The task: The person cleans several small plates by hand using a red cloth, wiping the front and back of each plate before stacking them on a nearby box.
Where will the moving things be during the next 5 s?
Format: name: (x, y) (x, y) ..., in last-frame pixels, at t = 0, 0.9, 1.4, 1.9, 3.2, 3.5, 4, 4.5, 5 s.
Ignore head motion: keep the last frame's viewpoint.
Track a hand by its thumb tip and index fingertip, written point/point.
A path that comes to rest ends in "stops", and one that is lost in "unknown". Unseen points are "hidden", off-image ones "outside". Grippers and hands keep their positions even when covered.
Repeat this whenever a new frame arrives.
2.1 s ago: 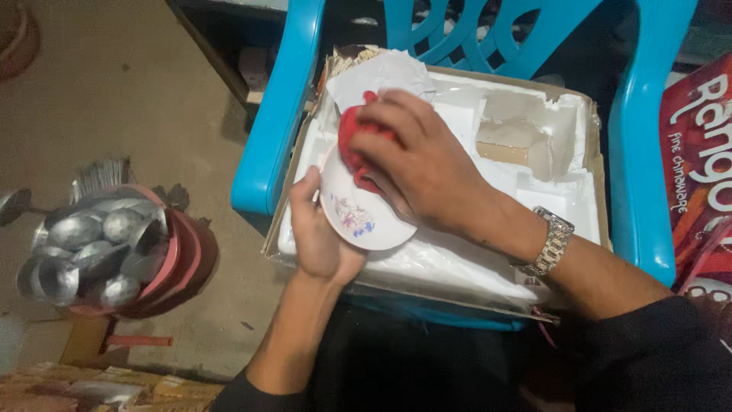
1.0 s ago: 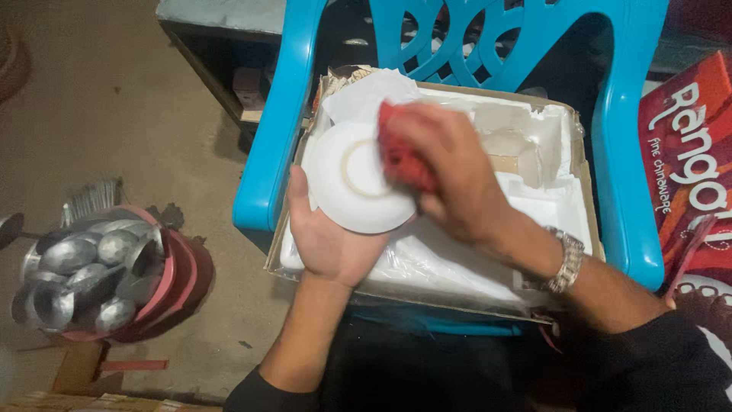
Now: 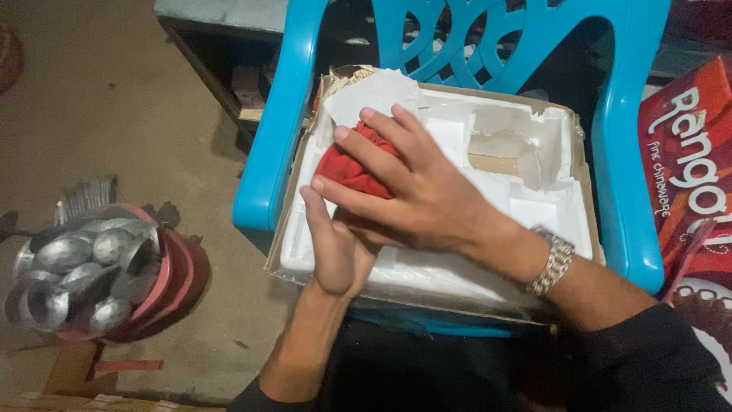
small white floral saucer: (368, 183) (369, 178) (379, 171) (374, 176) hidden (403, 197) stops
red cloth: (357, 164) (361, 152) (370, 163) (377, 145) (389, 200) (408, 147) (387, 191) (389, 203) (397, 190)
left hand: (296, 189)/(364, 146) (304, 175)/(383, 154) (310, 172)/(385, 151) (305, 177)/(382, 151) (403, 229)/(407, 220) (407, 223)/(410, 212) (414, 229)/(415, 223) (412, 228)/(412, 224) (408, 230)/(407, 229)
right hand: (351, 222)/(323, 182) (359, 212)/(349, 153) (373, 211)/(356, 169) (367, 212)/(358, 141) (398, 183)/(395, 160) (411, 125)/(408, 142) (388, 162)/(386, 159) (397, 174)/(391, 152) (402, 163)/(396, 145)

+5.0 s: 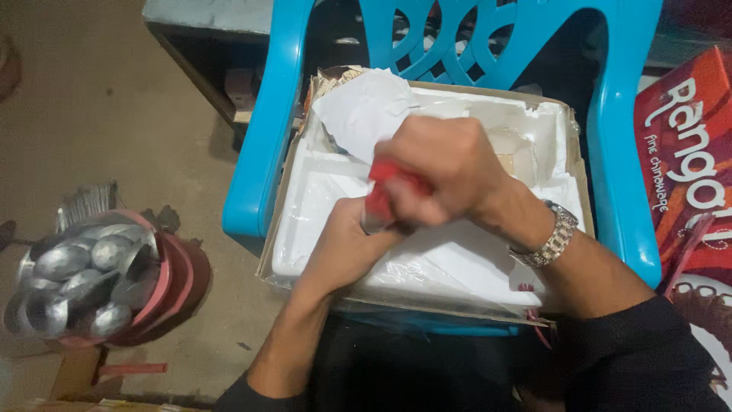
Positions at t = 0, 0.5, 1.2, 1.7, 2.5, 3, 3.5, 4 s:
small white floral saucer: (395, 195) (382, 169) (373, 166) (337, 156) (360, 161) (381, 165) (380, 176) (379, 180)
red cloth: (391, 188) (408, 123) (402, 127) (354, 133) (362, 136) (393, 129) (393, 127) (395, 140)
left hand: (405, 227)/(404, 226) (398, 195)/(404, 184) (391, 197)/(396, 187) (296, 169)/(325, 134) (309, 170)/(366, 132) (371, 202)/(384, 130) (410, 228)/(374, 129) (397, 221)/(404, 209)
right hand: (396, 159)/(390, 142) (405, 113)/(392, 103) (400, 135)/(388, 90) (359, 212)/(342, 155) (364, 195)/(352, 132) (368, 200)/(379, 104) (383, 170)/(386, 90) (378, 199)/(378, 110)

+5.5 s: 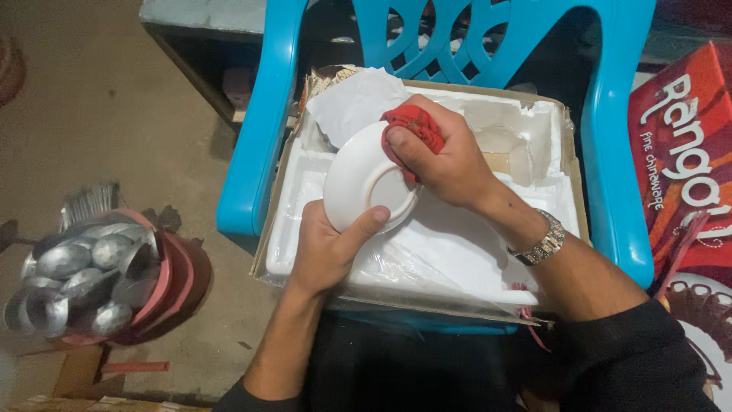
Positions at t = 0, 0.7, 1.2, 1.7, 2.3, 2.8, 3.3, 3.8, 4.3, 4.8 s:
small white floral saucer: (371, 179) (377, 203) (368, 194) (325, 172) (342, 172) (352, 168) (353, 161) (347, 164) (343, 186) (358, 193)
red cloth: (413, 133) (401, 157) (395, 148) (354, 156) (374, 158) (415, 145) (431, 139) (366, 134) (349, 180) (358, 185)
left hand: (384, 213)/(388, 196) (382, 217)/(390, 215) (362, 203)/(377, 195) (289, 164)/(315, 136) (295, 167)/(333, 138) (345, 180)/(347, 156) (341, 182)/(345, 160) (343, 190)/(323, 136) (270, 189)/(330, 143) (296, 180)/(355, 153)
right hand: (394, 136)/(386, 132) (384, 162)/(383, 156) (373, 170)/(373, 137) (357, 230)/(333, 157) (373, 184)/(356, 151) (379, 164)/(381, 141) (396, 136)/(418, 147) (365, 201)/(368, 115) (363, 263)/(333, 175) (353, 235)/(343, 176)

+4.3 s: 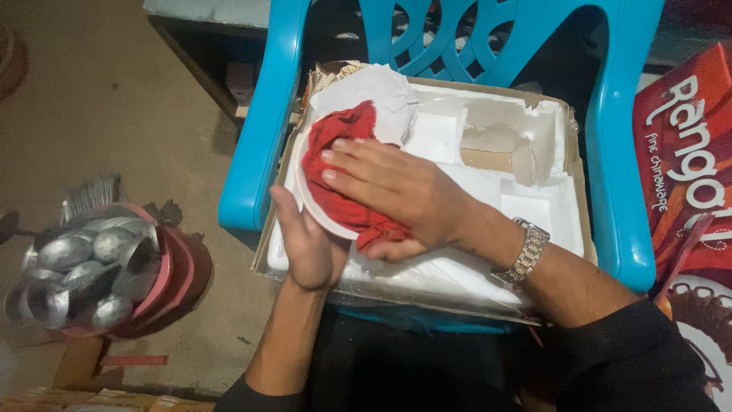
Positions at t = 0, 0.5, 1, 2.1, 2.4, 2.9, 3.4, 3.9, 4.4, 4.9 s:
small white floral saucer: (343, 183) (359, 190) (375, 207) (341, 180) (355, 183) (348, 172) (350, 176) (350, 176) (349, 175) (341, 170)
red cloth: (350, 177) (359, 182) (365, 177) (341, 169) (346, 157) (337, 188) (337, 192) (336, 192) (336, 193) (354, 174)
left hand: (270, 185)/(330, 140) (297, 177)/(356, 151) (320, 181)/(380, 170) (274, 154)/(334, 135) (297, 161)/(352, 144) (286, 161)/(355, 146) (293, 164)/(355, 153) (293, 163)/(356, 153) (285, 160)/(353, 148) (281, 152)/(337, 131)
right hand: (363, 261)/(334, 172) (354, 232)/(343, 173) (356, 215)/(352, 179) (355, 212)/(321, 173) (354, 197)/(330, 160) (347, 216)/(328, 178) (351, 221)/(328, 187) (349, 222)/(327, 187) (348, 222)/(327, 189) (367, 207)/(343, 189)

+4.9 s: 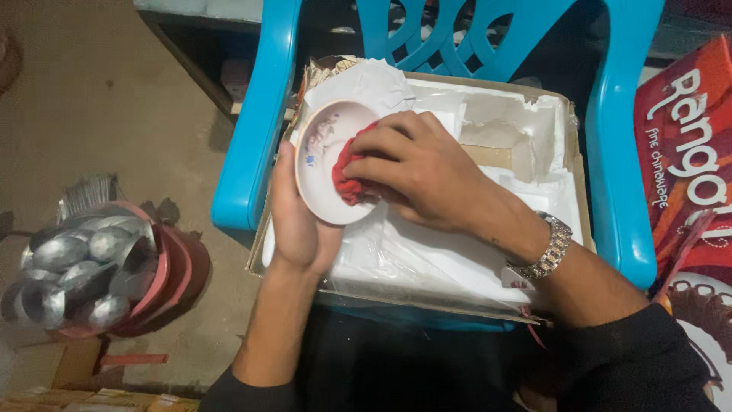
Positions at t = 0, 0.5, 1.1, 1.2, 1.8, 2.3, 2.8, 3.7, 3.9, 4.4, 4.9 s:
small white floral saucer: (342, 162) (347, 171) (345, 166) (355, 169) (314, 163) (359, 178) (349, 175) (350, 175) (361, 179) (340, 164) (368, 182)
red cloth: (356, 167) (356, 176) (337, 202) (343, 204) (358, 189) (353, 149) (342, 193) (354, 167) (358, 135) (363, 156) (379, 144)
left hand: (280, 145)/(338, 123) (286, 149)/(341, 129) (285, 140)/(362, 135) (299, 139)/(373, 138) (249, 146)/(320, 115) (305, 154)/(356, 132) (288, 158)/(343, 142) (331, 181)/(347, 150) (342, 191)/(347, 141) (327, 167)/(319, 134) (348, 187)/(350, 145)
right hand: (370, 201)/(344, 182) (366, 201)/(350, 179) (352, 225)/(335, 192) (355, 232)/(334, 201) (365, 205)/(345, 178) (359, 178)/(349, 151) (351, 216)/(328, 184) (356, 200)/(342, 179) (365, 166)/(349, 142) (370, 195)/(352, 173) (375, 178)/(362, 155)

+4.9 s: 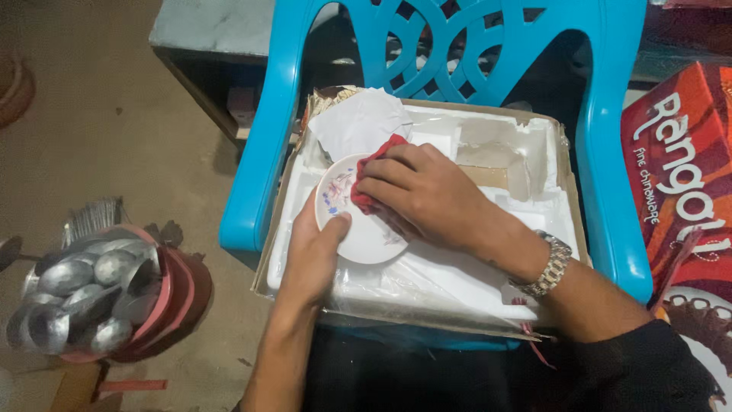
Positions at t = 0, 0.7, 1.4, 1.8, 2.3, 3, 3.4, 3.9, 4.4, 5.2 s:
small white floral saucer: (366, 209) (376, 207) (376, 209) (372, 205) (368, 203) (366, 201) (349, 182) (356, 170) (356, 174) (348, 180)
red cloth: (375, 175) (362, 193) (370, 202) (354, 187) (348, 215) (358, 224) (358, 206) (379, 202) (378, 204) (371, 211)
left hand: (347, 215)/(349, 175) (344, 202)/(360, 180) (339, 203)/(357, 177) (333, 203)/(356, 176) (320, 200)/(360, 187) (345, 210)/(346, 180) (338, 205)/(321, 161) (365, 288)/(345, 237) (365, 278)/(342, 232) (301, 184)/(312, 149)
right hand: (373, 206)/(360, 185) (366, 217)/(356, 192) (367, 223)/(363, 200) (358, 219)/(348, 190) (356, 242)/(336, 218) (361, 249)/(349, 226) (370, 233)/(350, 203) (381, 208)/(367, 182) (381, 211)/(366, 186) (375, 229)/(363, 202)

